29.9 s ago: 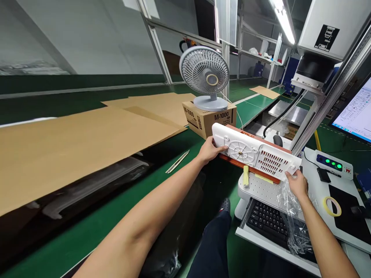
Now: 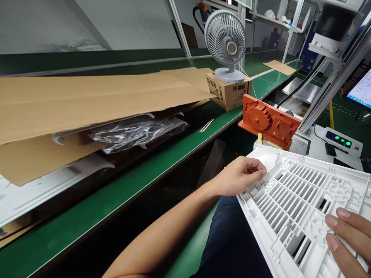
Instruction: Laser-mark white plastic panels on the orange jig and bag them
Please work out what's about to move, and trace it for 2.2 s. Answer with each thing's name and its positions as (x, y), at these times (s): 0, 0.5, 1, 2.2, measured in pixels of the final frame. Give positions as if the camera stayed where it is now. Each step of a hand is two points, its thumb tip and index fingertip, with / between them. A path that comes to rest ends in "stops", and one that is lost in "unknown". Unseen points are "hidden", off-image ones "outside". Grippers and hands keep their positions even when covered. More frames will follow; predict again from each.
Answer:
white plastic vented panel: (301, 208) (283, 167) (272, 143) (272, 123)
left hand: (268, 176)/(264, 180) (227, 148)/(228, 147) (217, 138)/(214, 130) (243, 116)/(236, 109)

